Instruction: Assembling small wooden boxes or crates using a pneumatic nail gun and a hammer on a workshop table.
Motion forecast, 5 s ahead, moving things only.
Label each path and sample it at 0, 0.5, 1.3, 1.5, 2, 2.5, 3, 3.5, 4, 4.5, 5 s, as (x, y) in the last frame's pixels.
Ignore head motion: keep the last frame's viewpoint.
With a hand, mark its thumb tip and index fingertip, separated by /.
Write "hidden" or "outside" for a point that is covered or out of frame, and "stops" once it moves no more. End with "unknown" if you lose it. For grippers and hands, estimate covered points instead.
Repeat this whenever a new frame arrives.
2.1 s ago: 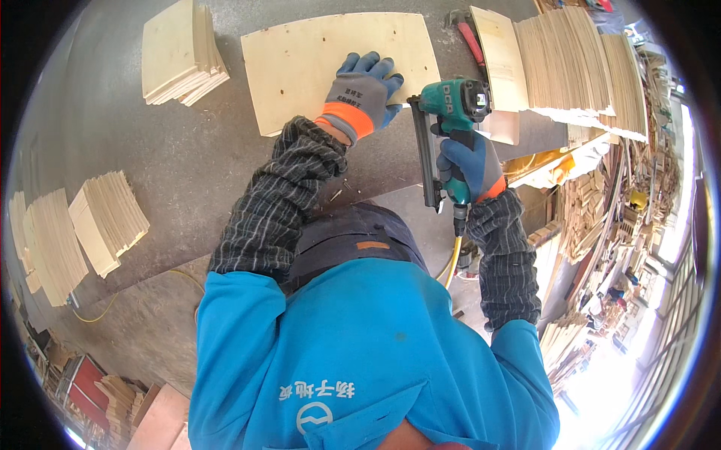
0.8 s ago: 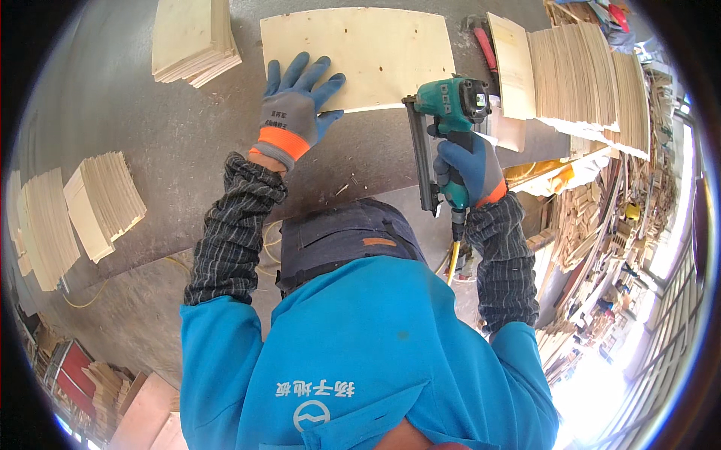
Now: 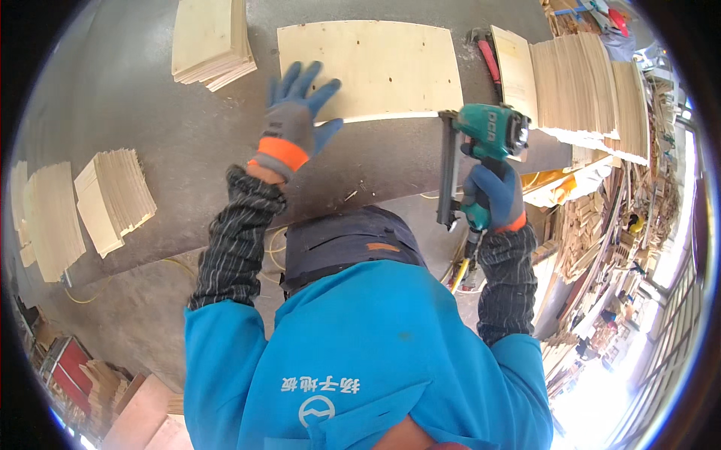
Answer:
plywood box: (371, 71) (392, 75) (391, 77) (390, 76) (389, 75) (390, 75) (387, 76) (388, 73) (386, 72) (386, 75) (389, 82)
teal pneumatic nail gun: (484, 152) (471, 166) (449, 143) (449, 142) (452, 141) (430, 147) (432, 148) (408, 152) (407, 152) (436, 166) (428, 161)
left hand: (335, 117)/(340, 83) (353, 136)/(346, 110) (357, 136)/(350, 110) (356, 135)/(350, 109) (356, 135)/(350, 110) (358, 135)/(353, 109) (360, 135)/(354, 109) (350, 138)/(356, 110) (347, 137)/(355, 110) (313, 67)/(303, 44) (319, 60)/(309, 53)
right hand: (480, 169)/(469, 156) (464, 184)/(454, 167) (443, 161)/(433, 148) (444, 161)/(433, 147) (447, 159)/(436, 147) (425, 166)/(415, 152) (425, 169)/(415, 156) (404, 172)/(394, 158) (404, 174)/(394, 159) (428, 187)/(419, 171) (424, 176)/(422, 171)

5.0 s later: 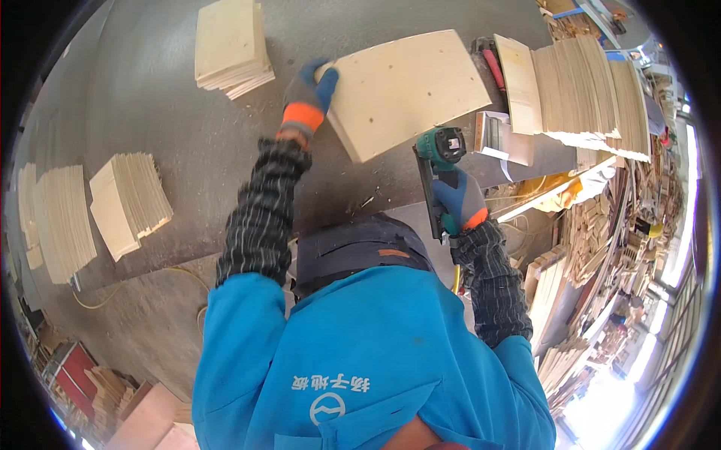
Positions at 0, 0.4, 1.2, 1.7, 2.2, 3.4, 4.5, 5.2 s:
plywood box: (402, 92) (378, 106) (382, 74) (384, 79) (383, 79) (382, 86) stops
teal pneumatic nail gun: (442, 166) (450, 154) (485, 168) (479, 162) (478, 163) (467, 165) (458, 169) (422, 172)
left hand: (336, 70)/(326, 64) (346, 183)/(314, 155) (403, 146)/(403, 126) (403, 145)/(402, 130) (403, 146)/(403, 130) (372, 152)/(376, 135) (371, 152)/(377, 132) (362, 153)/(365, 128)
right hand: (438, 181)/(436, 176) (445, 171)/(444, 164) (482, 187)/(470, 170) (475, 179)/(465, 169) (474, 180)/(463, 168) (463, 183)/(453, 171) (450, 189)/(439, 173) (418, 193)/(408, 177)

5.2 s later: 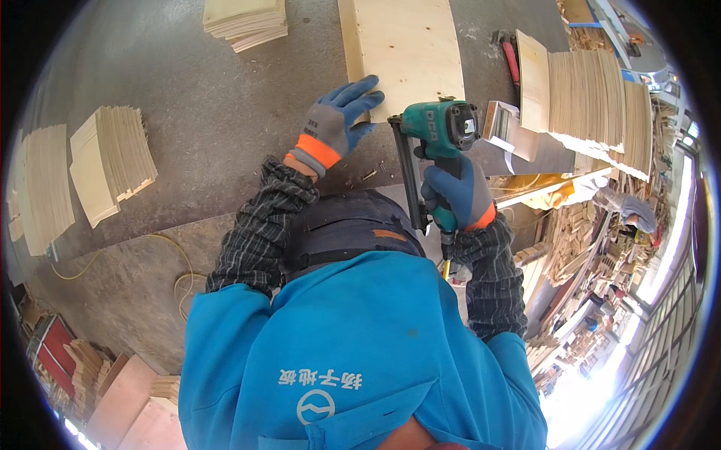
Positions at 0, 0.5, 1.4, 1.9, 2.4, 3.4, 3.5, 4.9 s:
plywood box: (403, 58) (405, 57) (398, 44) (381, 49) (419, 127) (383, 400) (383, 402) (359, 437)
teal pneumatic nail gun: (439, 150) (465, 154) (488, 34) (467, 44) (467, 44) hidden hidden hidden
left hand: (373, 123)/(381, 97) (373, 123)/(381, 98) (375, 122)/(368, 99) (391, 72)/(349, 53) (404, 180)/(381, 172) (390, 396)/(381, 387) (390, 397)/(382, 388) (367, 432)/(367, 425)
right hand: (434, 171)/(422, 153) (455, 175)/(445, 156) (491, 50)/(490, 46) (442, 44)/(426, 41) (423, 100)/(407, 87) (387, 396)/(374, 399) (388, 397)/(374, 401) (343, 443)/(332, 446)

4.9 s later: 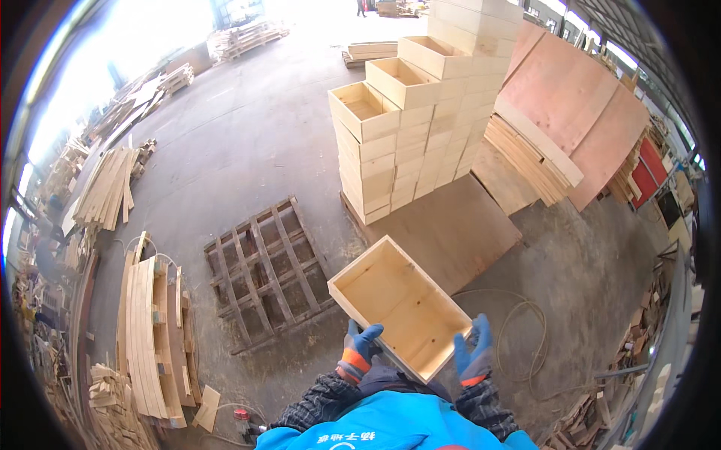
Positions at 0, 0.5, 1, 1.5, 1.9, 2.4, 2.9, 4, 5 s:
plywood box: (400, 308) (373, 241) (361, 163) (367, 109) (370, 112) (372, 109) (373, 110) (364, 102) hidden
left hand: (382, 326)/(370, 315) (340, 241)/(345, 229) (337, 144)/(343, 143) (342, 87)/(345, 95) (346, 90)/(346, 102) (346, 89)/(346, 97) (346, 88)/(346, 99) (307, 310)/(306, 322) (388, 418)/(386, 421)
right hand: (457, 338)/(477, 319) (430, 268)/(428, 259) (410, 166)/(410, 162) (391, 103)/(392, 112) (386, 100)/(387, 111) (385, 98)/(386, 111) (387, 96)/(390, 111) (399, 209)/(398, 218) (357, 275)/(361, 279)

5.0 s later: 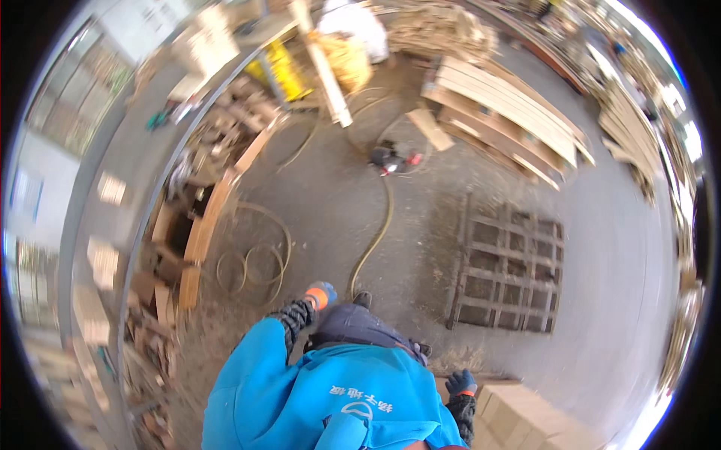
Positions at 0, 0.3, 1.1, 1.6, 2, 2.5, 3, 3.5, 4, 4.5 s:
small plywood panel: (99, 259) (99, 259) (99, 259) (99, 259) (99, 259) (99, 259) (99, 261) (86, 211) (124, 206) (130, 195)
left hand: (337, 297)/(334, 290) (292, 278)/(293, 278) (260, 278)/(258, 284) (237, 284)/(239, 289) (131, 248)/(125, 261) (100, 251)/(92, 268) (103, 259)/(96, 273) (82, 218)/(88, 211) (127, 206)/(127, 206) (131, 197)/(131, 198)
right hand: (470, 369)/(463, 365) (433, 312)/(432, 314) (309, 169)/(313, 171) (270, 166)/(276, 167) (227, 149)/(237, 141) (222, 141)/(226, 143) (233, 124)/(240, 116) (218, 113)/(225, 103) (181, 106)/(184, 92) (189, 105)/(192, 91)

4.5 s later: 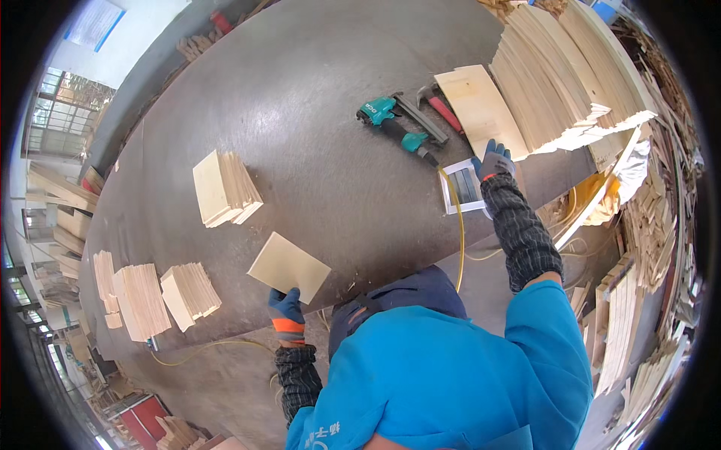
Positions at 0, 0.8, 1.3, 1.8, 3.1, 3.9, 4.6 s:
small plywood panel: (290, 268) (297, 259) (313, 238) hidden (297, 264) (290, 265) (285, 269)
long plywood panel: (482, 110) (383, 117) (218, 185) (229, 231) (249, 232) stops
left hand: (296, 288)/(289, 275) (298, 275)/(292, 268) (303, 253)/(301, 248) (308, 257)/(306, 250) (287, 276)/(283, 267) (278, 277)/(276, 271) (272, 278)/(271, 272)
right hand: (477, 160)/(497, 139) (432, 159)/(425, 148) (277, 226)/(261, 202) (263, 272)/(251, 244) (305, 250)/(295, 232) (303, 249)/(291, 236) (301, 252)/(289, 242)

